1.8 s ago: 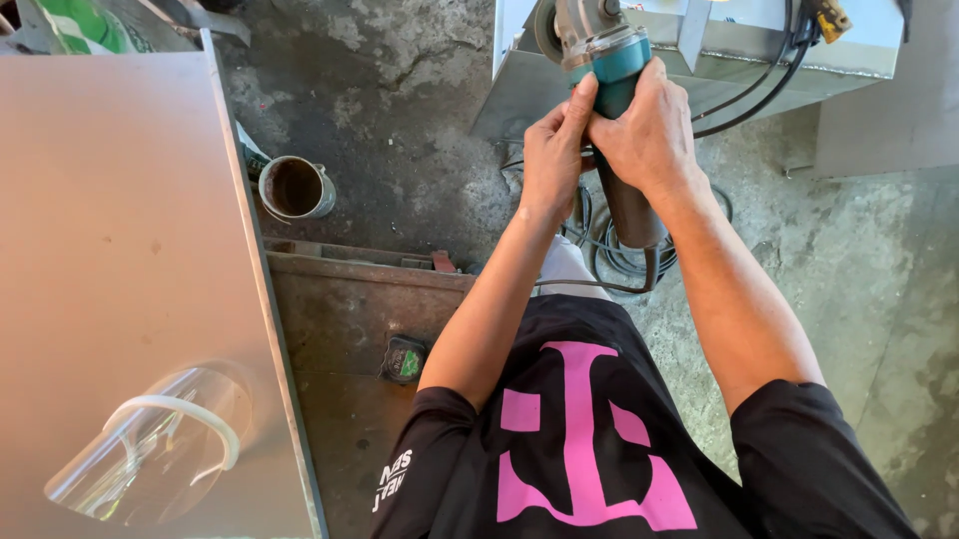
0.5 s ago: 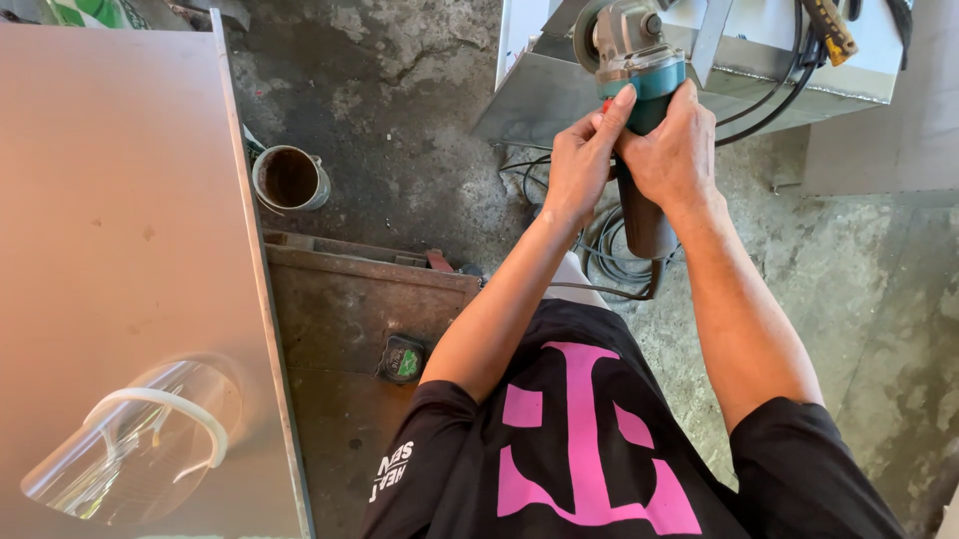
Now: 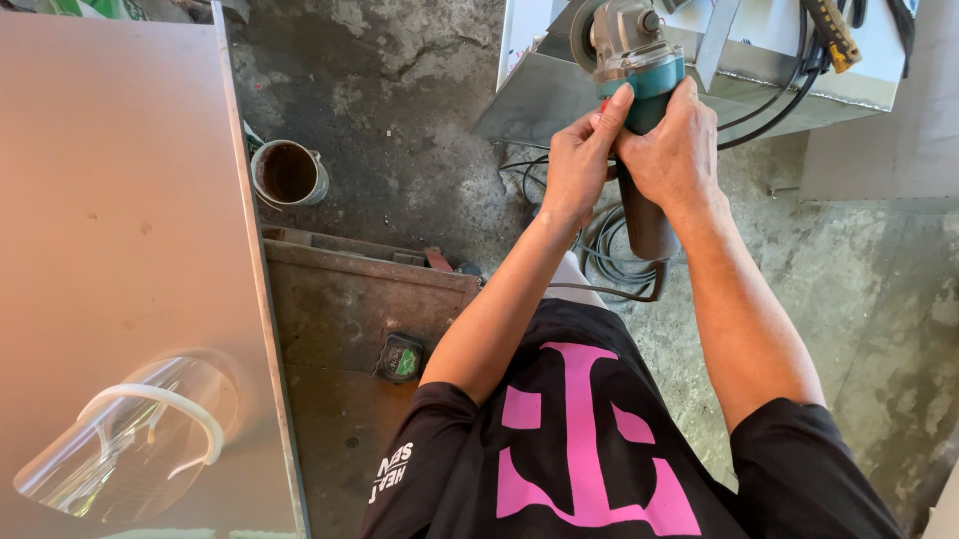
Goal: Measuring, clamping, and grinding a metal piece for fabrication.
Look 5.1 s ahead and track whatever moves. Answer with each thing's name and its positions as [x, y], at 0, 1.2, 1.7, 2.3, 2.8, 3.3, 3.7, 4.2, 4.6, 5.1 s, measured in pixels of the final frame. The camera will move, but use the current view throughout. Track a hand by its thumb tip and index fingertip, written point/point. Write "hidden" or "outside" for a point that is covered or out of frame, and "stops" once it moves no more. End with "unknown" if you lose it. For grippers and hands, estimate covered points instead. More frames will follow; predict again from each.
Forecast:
teal angle grinder: [641, 117] [648, 117] [627, 107] [633, 106] [624, 106] [621, 107] [699, 213] [781, 218] [808, 182] [810, 172]
left hand: [618, 97]/[628, 133] [628, 97]/[626, 140] [603, 92]/[612, 130] [614, 90]/[611, 136] [599, 91]/[612, 119] [599, 96]/[607, 126] outside [602, 12]/[610, 2] outside outside
right hand: [601, 111]/[661, 104] [609, 108]/[662, 101] [583, 103]/[643, 94] [589, 101]/[641, 83] [582, 100]/[639, 91] [585, 108]/[637, 93] [670, 210]/[691, 186] [757, 213]/[773, 192] [785, 181]/[799, 158] [785, 175]/[799, 144]

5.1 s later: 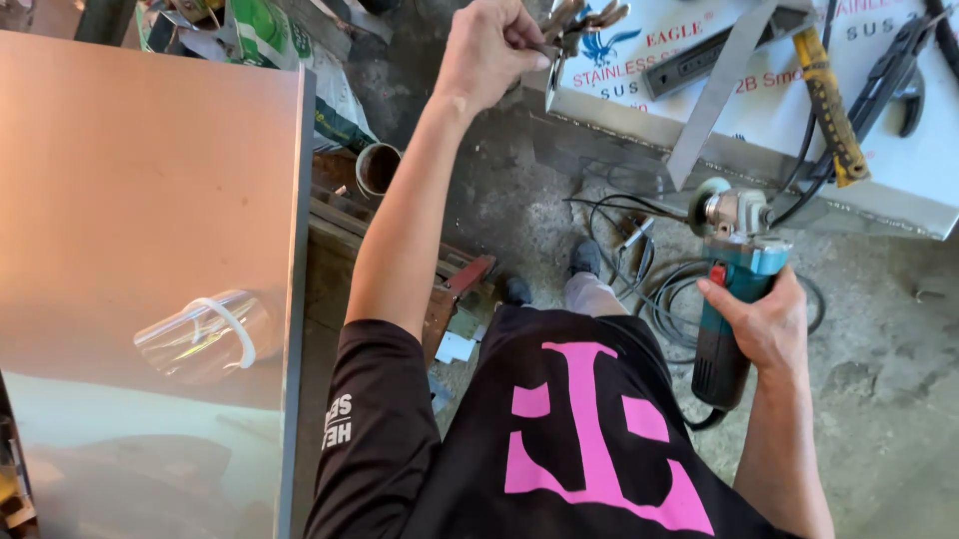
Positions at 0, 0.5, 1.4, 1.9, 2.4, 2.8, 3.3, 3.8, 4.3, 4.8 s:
teal angle grinder: [736, 289] [734, 292] [718, 295] [727, 289] [727, 267] [686, 234] [620, 213] [590, 199] [587, 189] [574, 189]
small flat metal piece: [548, 54] [545, 61] [538, 73] [528, 105] [389, 266] [349, 314] stops
left hand: [542, 61]/[533, 47] [534, 86]/[528, 82] [532, 107]/[533, 108] [526, 124]/[519, 128] [378, 271]/[376, 272] [498, 266]/[495, 265] [611, 212]/[622, 226] [577, 186]/[579, 219] [568, 179]/[571, 213] [552, 178]/[559, 213]
right hand: [705, 285]/[737, 258] [703, 286]/[732, 259] [689, 292]/[718, 263] [697, 287]/[723, 256] [702, 275]/[717, 235] [652, 245]/[688, 187] [572, 210]/[641, 175] [553, 192]/[626, 162] [558, 189]/[628, 149] [555, 191]/[616, 146]

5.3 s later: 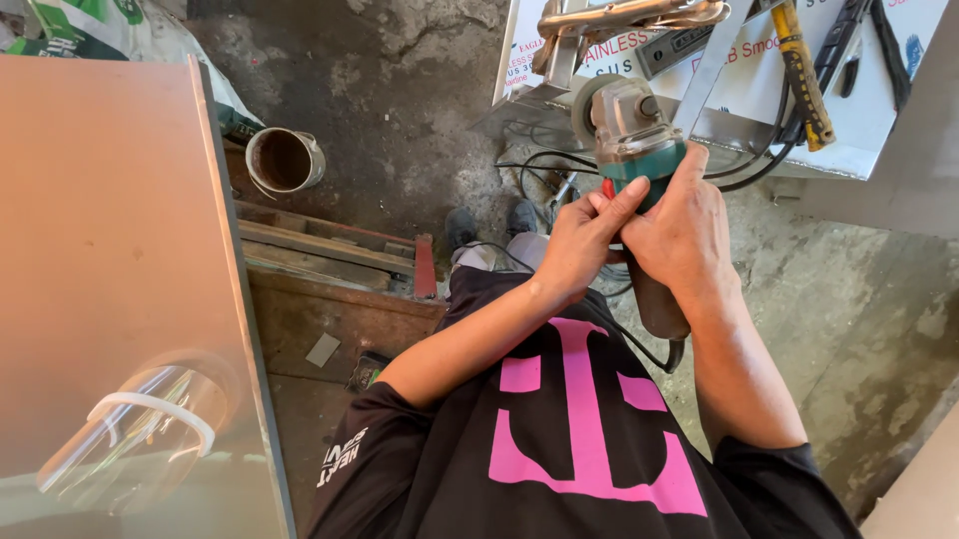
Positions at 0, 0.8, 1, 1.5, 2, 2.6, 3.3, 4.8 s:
teal angle grinder: [644, 192] [629, 191] [625, 190] [617, 194] [633, 211] [625, 200] [615, 194] [598, 198]
left hand: [631, 189]/[618, 220] [613, 184]/[615, 219] [611, 186]/[613, 220] [600, 191]/[594, 224] [620, 203]/[614, 232] [612, 195]/[604, 225] [601, 190]/[606, 220] [588, 196]/[585, 227]
right hand: [610, 194]/[684, 147] [601, 193]/[673, 142] [606, 196]/[672, 142] [576, 197]/[648, 147] [593, 211]/[667, 169] [588, 202]/[661, 155] [593, 199]/[651, 147] [567, 205]/[630, 147]

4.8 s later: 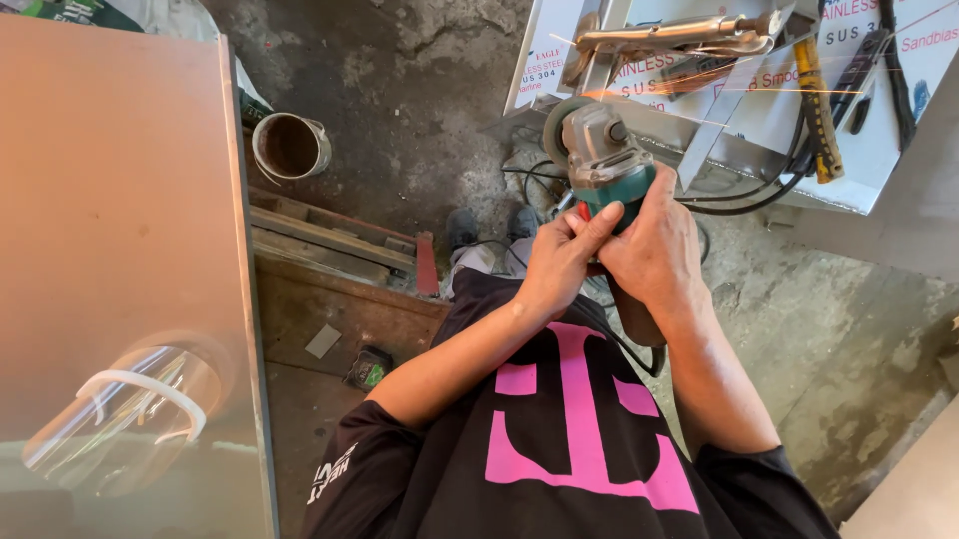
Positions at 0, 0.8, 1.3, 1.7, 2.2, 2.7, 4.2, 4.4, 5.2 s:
teal angle grinder: [619, 211] [661, 219] [645, 206] [642, 203] [638, 203] [635, 202] [664, 224] [661, 210] [660, 200]
left hand: [611, 209]/[603, 238] [651, 214]/[634, 242] [635, 203]/[629, 234] [631, 198]/[629, 232] [628, 197]/[625, 227] [625, 193]/[616, 227] [649, 226]/[643, 247] [651, 202]/[650, 216] [647, 191]/[649, 211]
right hand: [588, 216]/[653, 164] [617, 215]/[695, 183] [615, 209]/[688, 164] [610, 201]/[686, 163] [611, 204]/[683, 161] [603, 203]/[679, 159] [633, 227]/[702, 191] [633, 218]/[698, 176] [637, 211]/[697, 162]

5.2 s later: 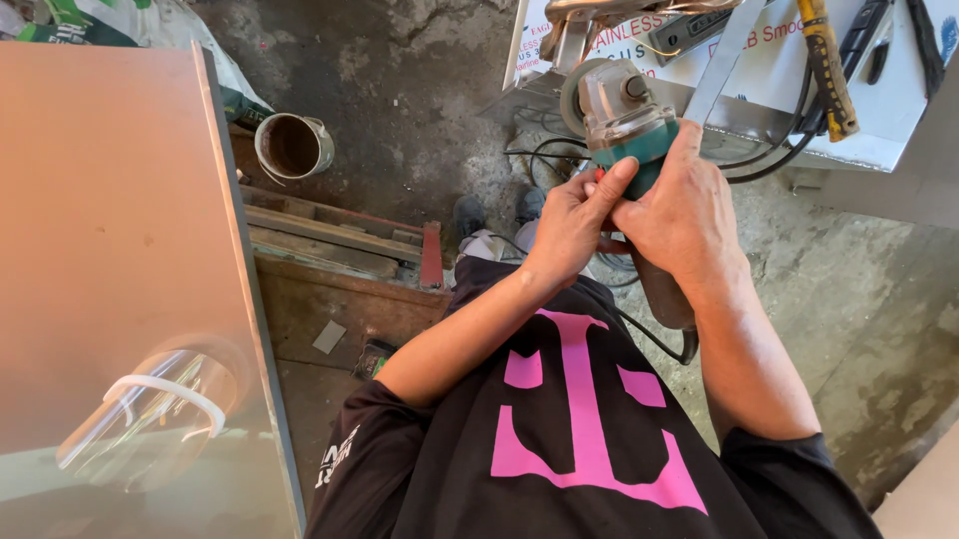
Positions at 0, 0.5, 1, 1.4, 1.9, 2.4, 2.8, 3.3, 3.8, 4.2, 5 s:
teal angle grinder: [640, 177] [635, 176] [628, 174] [622, 175] [646, 196] [645, 185] [640, 182] [636, 176] stops
right hand: [616, 190]/[677, 133] [611, 187]/[675, 131] [606, 188]/[670, 130] [601, 185]/[664, 135] [614, 195]/[682, 159] [616, 194]/[680, 150] [611, 190]/[677, 151] [609, 187]/[675, 140] [612, 189]/[676, 145] [599, 183]/[666, 138] [609, 187]/[670, 130]

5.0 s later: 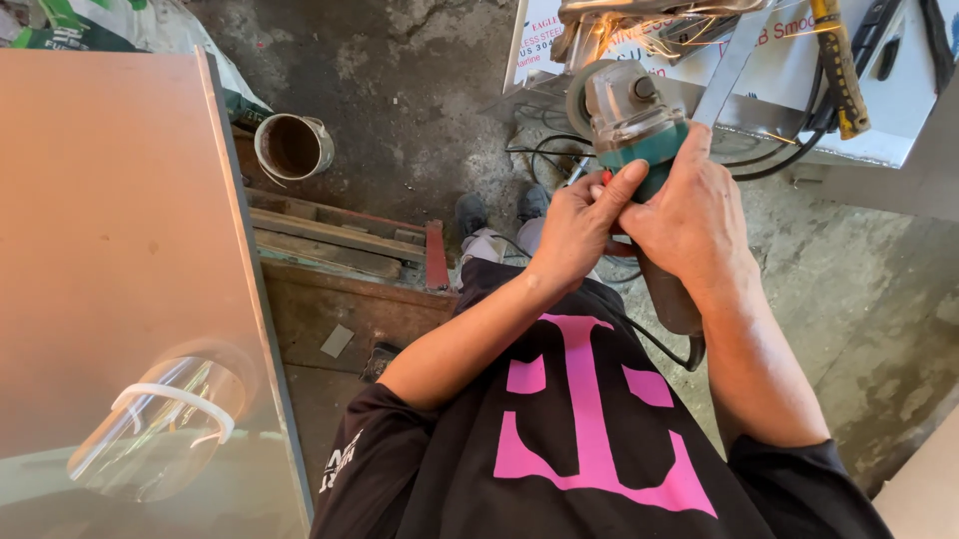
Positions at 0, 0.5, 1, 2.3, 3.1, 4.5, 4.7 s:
teal angle grinder: [647, 178] [639, 177] [661, 189] [654, 182] [657, 183] [693, 226] [733, 219]
left hand: [628, 169]/[634, 191] [625, 172]/[629, 193] [650, 180]/[651, 204] [643, 175]/[643, 195] [645, 174]/[643, 199] [673, 216]/[663, 224] [710, 241]/[690, 233]
right hand: [626, 189]/[688, 130] [616, 190]/[682, 134] [634, 196]/[697, 163] [626, 191]/[692, 145] [628, 189]/[697, 141] [666, 233]/[719, 182] [710, 233]/[756, 177]

